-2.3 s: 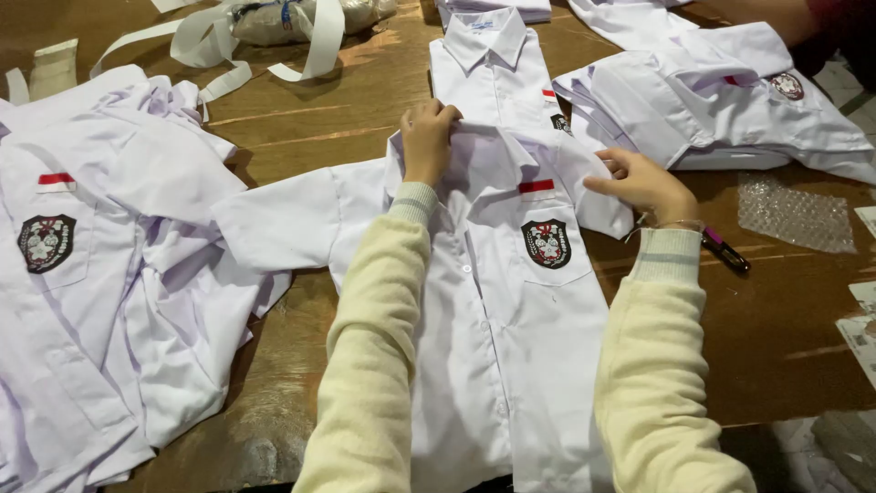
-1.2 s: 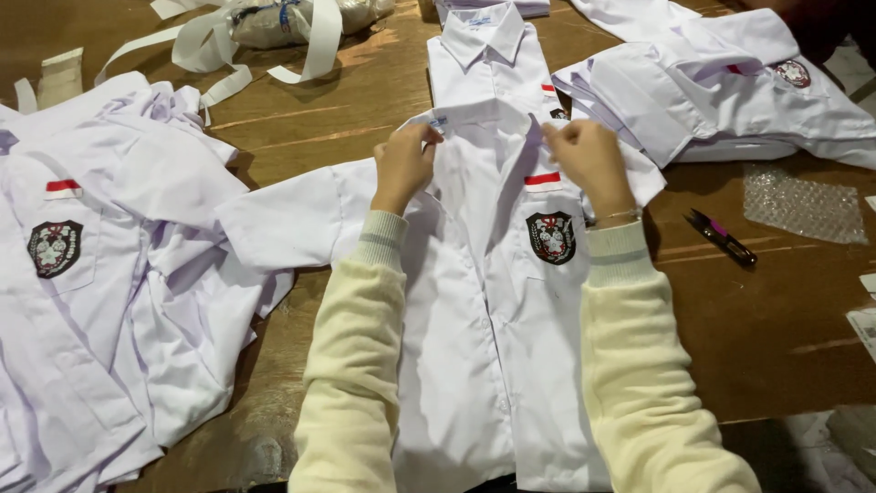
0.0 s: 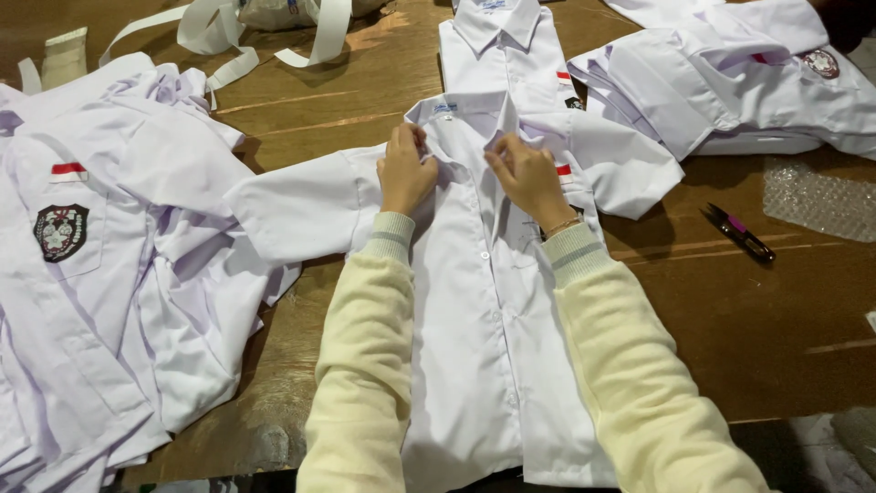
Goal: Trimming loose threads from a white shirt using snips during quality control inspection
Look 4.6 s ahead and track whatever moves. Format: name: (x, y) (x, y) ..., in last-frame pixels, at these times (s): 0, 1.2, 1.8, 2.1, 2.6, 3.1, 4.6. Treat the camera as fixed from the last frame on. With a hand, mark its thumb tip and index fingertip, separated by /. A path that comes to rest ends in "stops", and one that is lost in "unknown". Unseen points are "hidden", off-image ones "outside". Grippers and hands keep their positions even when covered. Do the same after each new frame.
left hand: (432, 161)/(422, 140) (430, 138)/(426, 121) (427, 103)/(431, 99) (454, 128)/(440, 107) (455, 115)/(441, 104) (448, 100)/(455, 101) (465, 132)/(472, 123)
right hand: (480, 156)/(493, 152) (507, 123)/(514, 107) (500, 156)/(495, 112) (497, 136)/(506, 118) (508, 116)/(509, 107) (508, 107)/(507, 101) (652, 143)/(656, 148)

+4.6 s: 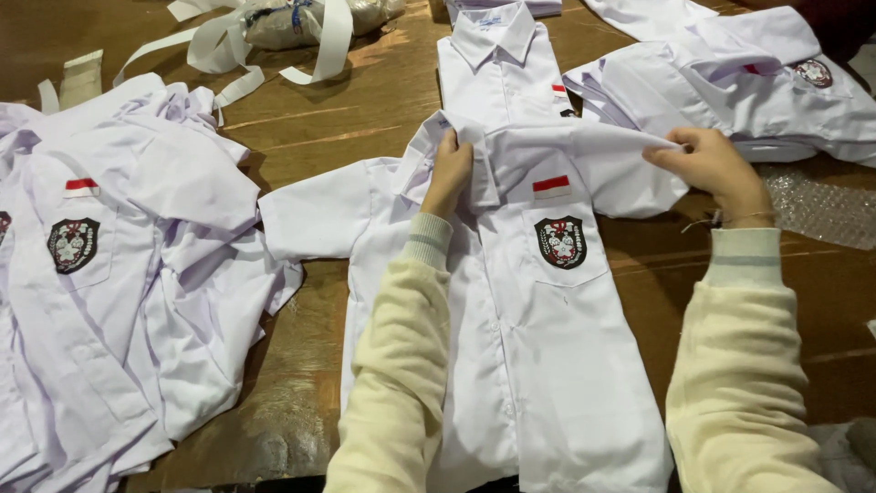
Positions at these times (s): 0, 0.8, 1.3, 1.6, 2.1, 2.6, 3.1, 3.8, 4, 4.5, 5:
left hand: (464, 146)/(471, 137) (497, 129)/(495, 117) (463, 120)/(461, 119) (434, 159)/(421, 160) (421, 134)/(434, 138) (448, 161)/(436, 137) (451, 141)/(431, 116) (452, 132)/(434, 122) (454, 135)/(435, 129) (498, 144)/(490, 121) (485, 134)/(480, 124)
right hand: (648, 155)/(653, 160) (679, 195)/(693, 168) (544, 154)/(546, 122) (506, 159)/(509, 123) (502, 158)/(511, 129) (502, 156)/(511, 128) (517, 140)/(517, 131) (504, 121)/(520, 120) (502, 124)/(516, 127) (500, 151)/(499, 131) (513, 131)/(514, 133)

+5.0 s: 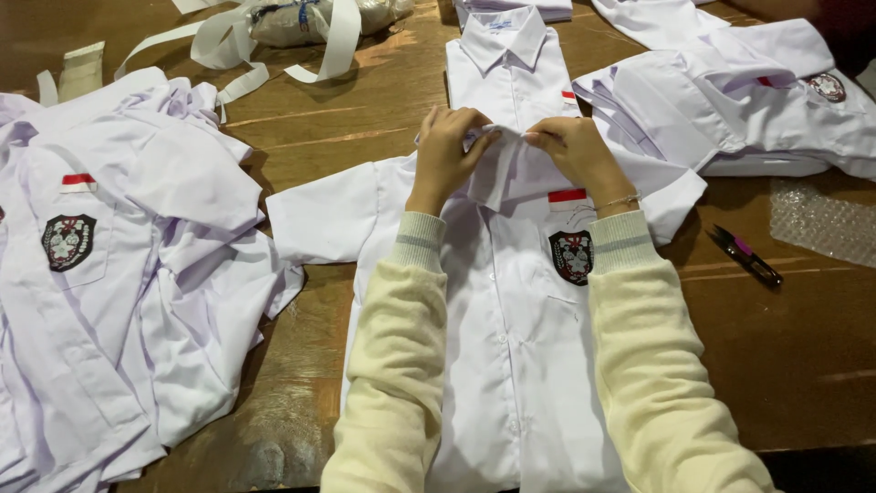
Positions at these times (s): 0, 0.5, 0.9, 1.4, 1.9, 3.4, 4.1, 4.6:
white short-sleeved uniform shirt: (501, 297) (503, 295) (502, 295) (505, 296) (505, 297) (507, 303) (507, 293) (504, 318)
left hand: (495, 139)/(490, 129) (495, 132)/(489, 125) (500, 133)/(493, 126) (518, 152)/(517, 134) (502, 147)/(512, 133) (523, 131)/(526, 113) (420, 148)/(410, 109) (446, 256)/(439, 225)
right hand: (523, 137)/(524, 139) (528, 136)/(533, 137) (520, 137)/(523, 133) (524, 139)/(523, 131) (654, 162)/(656, 159) (538, 153)/(542, 147) (552, 121)/(554, 106) (542, 279)/(539, 265)

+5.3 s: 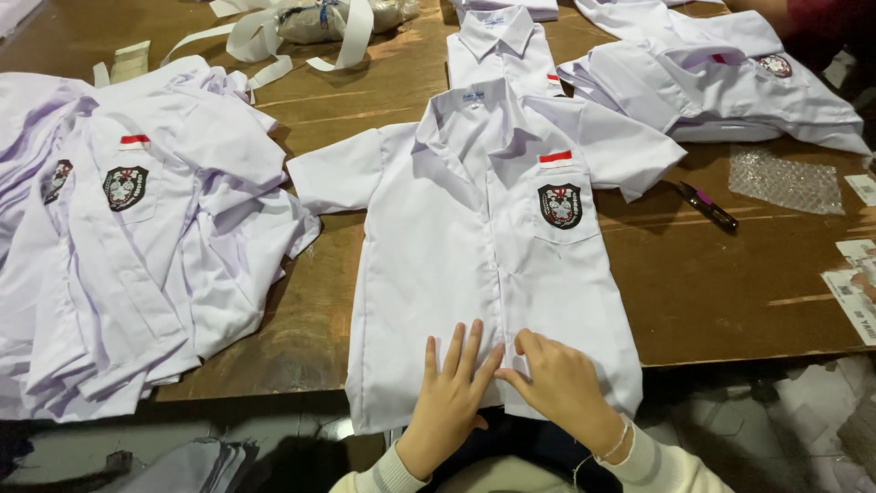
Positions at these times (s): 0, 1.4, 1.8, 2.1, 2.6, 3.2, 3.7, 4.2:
white short-sleeved uniform shirt: (493, 249) (491, 248) (490, 256) (493, 257) (494, 255) (499, 258) (502, 264) (504, 268)
left hand: (481, 428)/(503, 343) (490, 399)/(482, 410) (535, 464)/(511, 447) (553, 458)/(525, 426) (473, 430)/(483, 441) (359, 376)/(360, 375) (371, 379)/(352, 361) (374, 398)/(342, 364)
right hand: (495, 374)/(523, 354) (586, 334)/(574, 330) (586, 323)/(574, 322) (584, 326)/(573, 324) (638, 368)/(637, 365) (656, 388)/(657, 383) (702, 363)/(711, 357) (674, 395)/(689, 353)

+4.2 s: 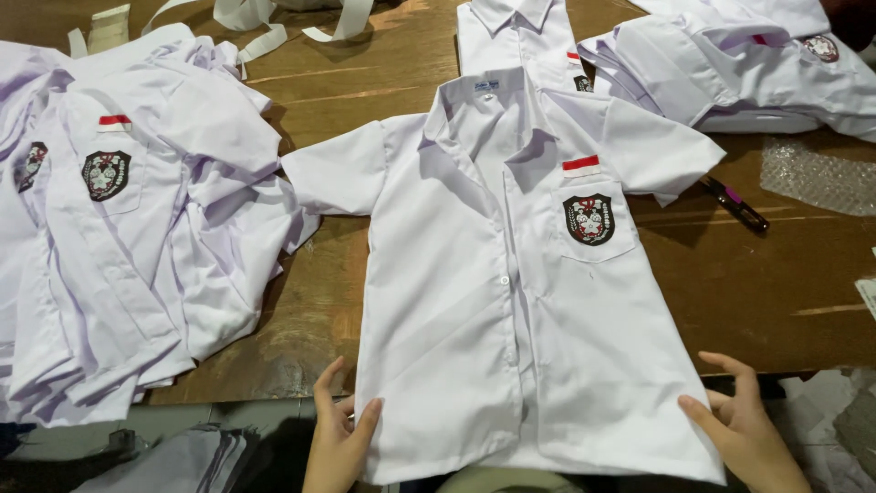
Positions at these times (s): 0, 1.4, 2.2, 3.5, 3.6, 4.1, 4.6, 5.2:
left hand: (375, 400)/(340, 362) (446, 324)/(454, 294) (509, 244)/(515, 214) (509, 248)/(511, 228) (506, 243)/(505, 232) (504, 167)/(510, 150) (523, 162)/(522, 159) (524, 163)/(521, 155)
right hand: (688, 401)/(704, 358) (670, 394)/(708, 339) (679, 403)/(729, 338) (522, 202)/(523, 174) (522, 203)/(523, 175) (520, 165)/(538, 155) (530, 163)/(536, 162) (530, 163)/(536, 162)

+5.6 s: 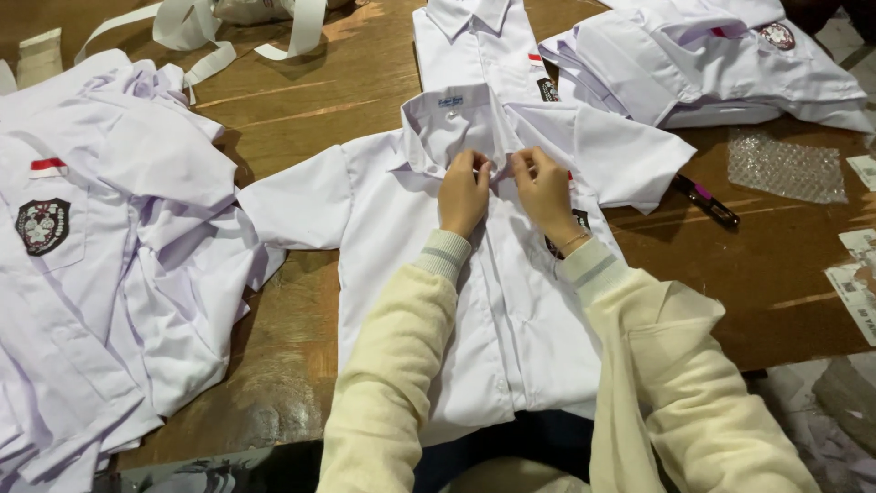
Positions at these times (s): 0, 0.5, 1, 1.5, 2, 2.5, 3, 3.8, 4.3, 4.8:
black and purple thread snips: (706, 200) (706, 200) (697, 200) (724, 191) (549, 177) (502, 141) (519, 131) (508, 145) stops
left hand: (489, 165)/(485, 165) (488, 166)/(484, 169) (488, 167)/(485, 167) (487, 164)/(483, 167) (488, 159)/(484, 159) (488, 162)/(484, 165) (492, 152)/(489, 150) stops
right hand: (513, 157)/(513, 160) (702, 182)/(711, 171) (701, 206)/(712, 189) (727, 201)/(743, 190) (550, 179)/(554, 152) (504, 149)/(506, 128) (520, 152)/(523, 129) (522, 169)/(525, 153) stops

